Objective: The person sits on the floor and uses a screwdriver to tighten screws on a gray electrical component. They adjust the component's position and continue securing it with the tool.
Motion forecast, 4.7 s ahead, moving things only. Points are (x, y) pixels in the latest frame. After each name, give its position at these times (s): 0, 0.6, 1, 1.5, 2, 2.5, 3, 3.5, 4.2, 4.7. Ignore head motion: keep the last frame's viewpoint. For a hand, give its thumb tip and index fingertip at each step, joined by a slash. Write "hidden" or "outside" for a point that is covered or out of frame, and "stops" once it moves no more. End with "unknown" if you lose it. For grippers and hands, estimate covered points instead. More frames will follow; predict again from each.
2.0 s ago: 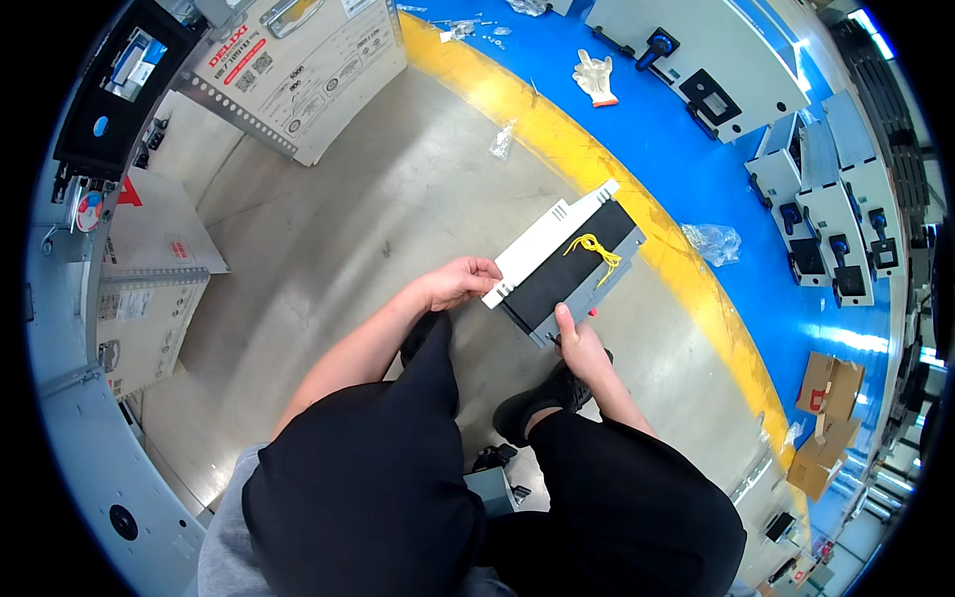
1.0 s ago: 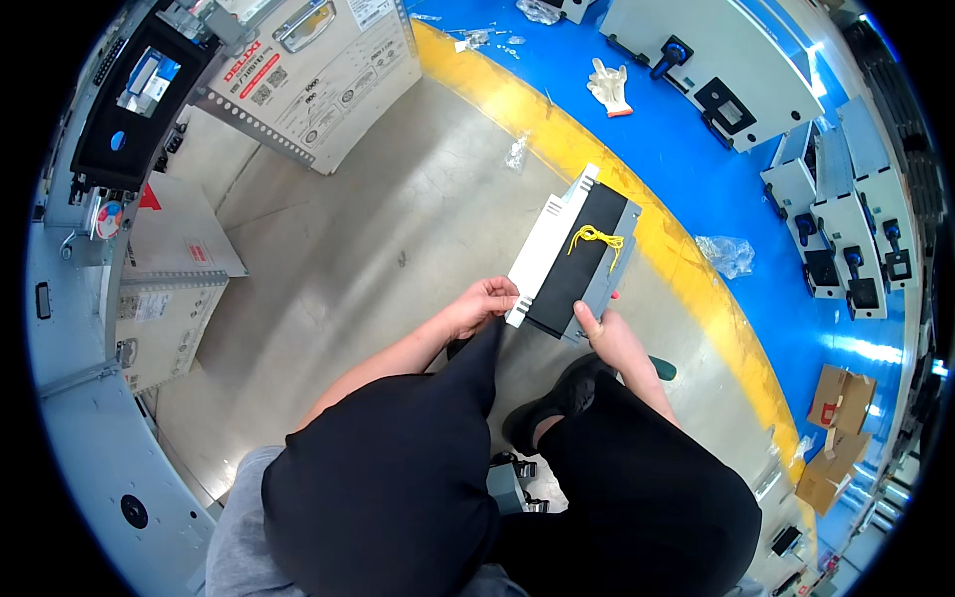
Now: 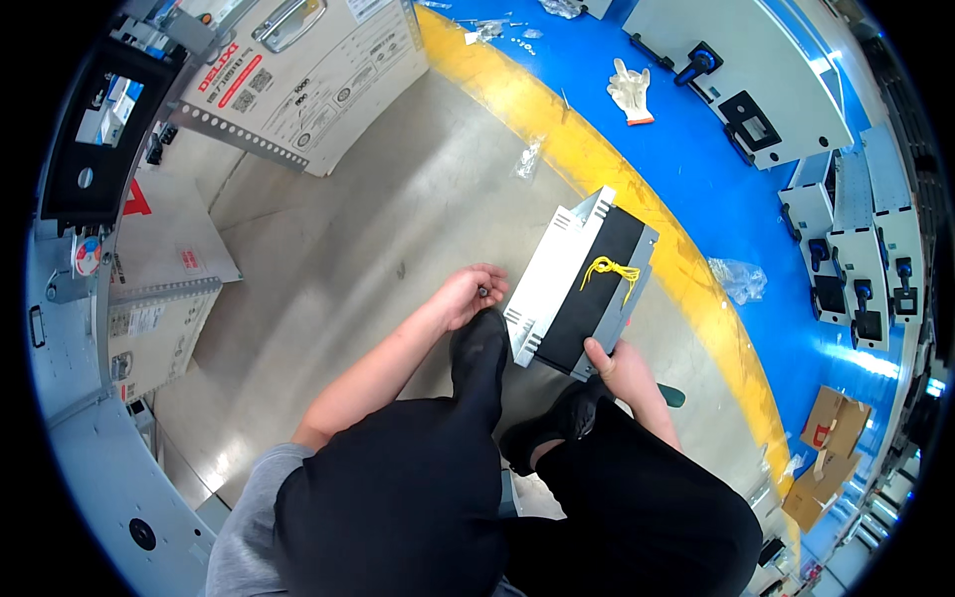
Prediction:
left hand: (496, 277)/(506, 278) (526, 167)/(521, 148) (518, 179)/(518, 163) (515, 179)/(527, 163) (514, 172)/(508, 154) (515, 167)/(514, 160) (519, 169)/(514, 169) (523, 160)/(515, 160) (526, 337)/(530, 342) (523, 329)/(526, 333)

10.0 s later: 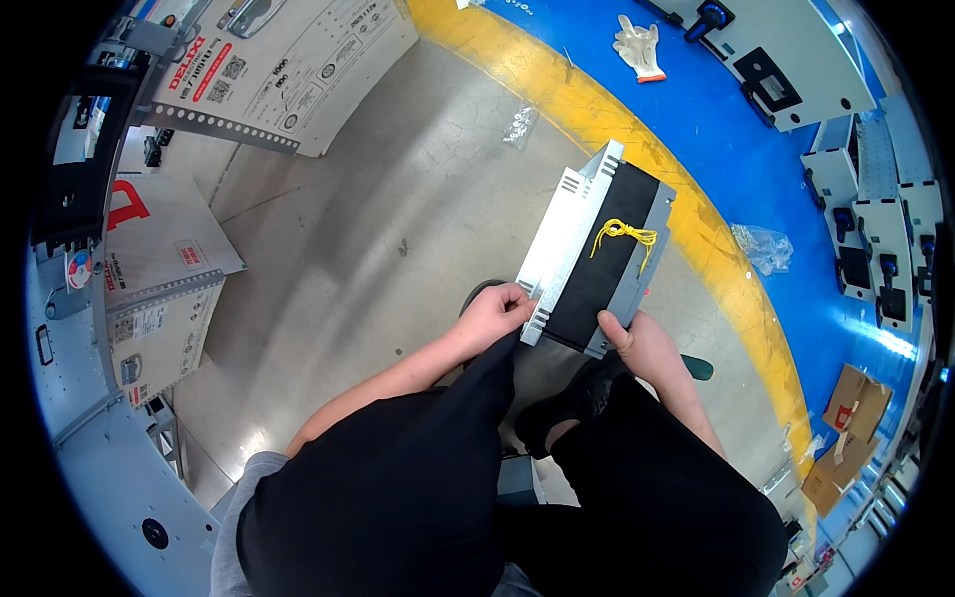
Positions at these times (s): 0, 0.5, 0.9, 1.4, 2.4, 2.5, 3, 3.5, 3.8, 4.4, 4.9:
left hand: (536, 303)/(523, 318) (531, 303)/(527, 305) (535, 305)/(529, 313) (532, 302)/(531, 307) (538, 310)/(526, 313) (538, 309)/(527, 316) (538, 299)/(542, 308) (535, 309)/(529, 309) (535, 299)/(532, 307) (533, 301)/(531, 305) (527, 294)/(532, 296)

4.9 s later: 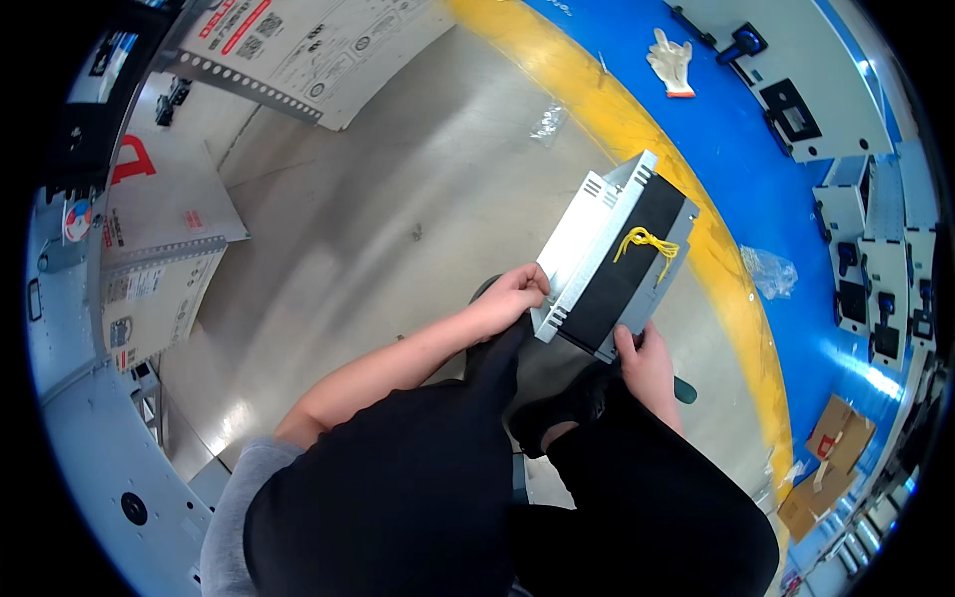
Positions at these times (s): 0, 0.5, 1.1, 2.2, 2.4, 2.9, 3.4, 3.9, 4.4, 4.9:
gray circuit breaker with metal bracket and yellow wire: (616, 258) (621, 256) (619, 254) (614, 261) (618, 257) (614, 254) (608, 256) (575, 235) stops
green-handled screwdriver: (683, 390) (683, 390) (683, 390) (683, 390) (683, 390) (683, 390) (683, 390) (664, 376) (644, 385) (647, 377)
left hand: (540, 292)/(544, 295) (561, 304)/(550, 310) (567, 299)/(564, 302) (559, 296)/(551, 309) (554, 296)/(547, 303) (543, 267)/(541, 264) (583, 261)/(568, 262) (538, 232)/(535, 231) stops
right hand: (617, 328)/(626, 324) (628, 327)/(633, 324) (634, 323)/(641, 322) (620, 328)/(631, 324) (614, 326)/(628, 328) (609, 325)/(626, 329) (614, 321)/(624, 328) (637, 341)/(622, 348) (614, 370)/(595, 378) (624, 372)/(621, 377)

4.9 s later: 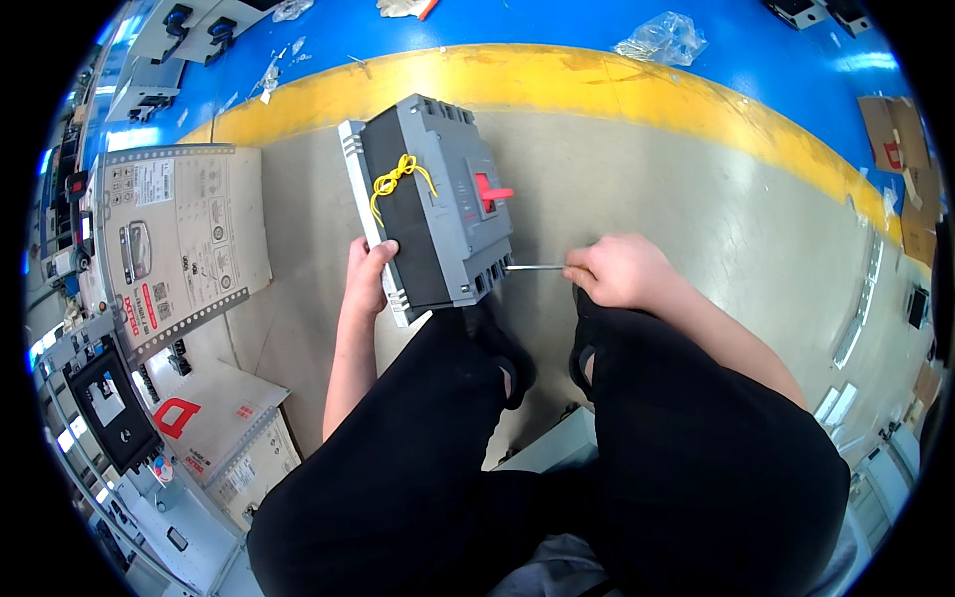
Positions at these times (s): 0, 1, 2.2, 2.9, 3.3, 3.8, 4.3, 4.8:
gray circuit breaker with metal bracket and yellow wire: (428, 206) (437, 202) (458, 200) (477, 194) (526, 181) (533, 177) (510, 180) (516, 175)
green-handled screwdriver: (575, 269) (552, 254) (557, 271) (617, 242) (624, 231) (630, 218) (604, 215) (615, 211)
small metal washer: hidden hidden hidden hidden hidden (440, 264) (464, 263) (445, 255)
left hand: (392, 243)/(403, 235) (407, 239)/(418, 231) (437, 230)/(444, 219) (469, 231)/(459, 211) (429, 246)/(439, 222) (436, 280)/(440, 241) (443, 267)/(448, 246) (444, 264)/(454, 247)
right hand: (578, 271)/(587, 275) (564, 257)/(560, 261) (533, 270)/(565, 271) (557, 260)/(567, 249) (564, 250)/(574, 237) (577, 244)/(576, 232) (547, 245)/(553, 228) (561, 243)/(565, 231)

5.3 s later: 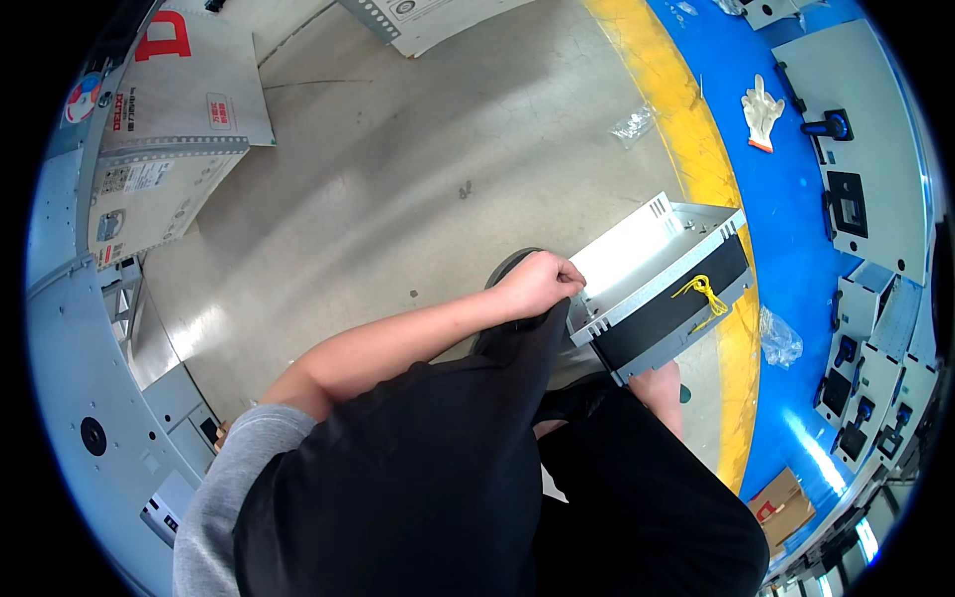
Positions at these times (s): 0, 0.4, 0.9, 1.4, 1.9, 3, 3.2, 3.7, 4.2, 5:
small clear plastic bag of fasteners: (634, 125) (634, 125) (634, 125) (634, 125) (634, 125) (625, 161) (625, 161) (617, 144) (623, 141) (614, 141)
small metal washer: (579, 284) (581, 300) (584, 304) hidden hidden hidden hidden hidden hidden hidden
left hand: (578, 289)/(579, 285) (580, 299)/(578, 295) (583, 303)/(576, 301) (584, 300)/(573, 301) (617, 181)/(603, 171) (595, 165)/(603, 159) (594, 163)/(613, 156) (599, 149)/(605, 142) stops

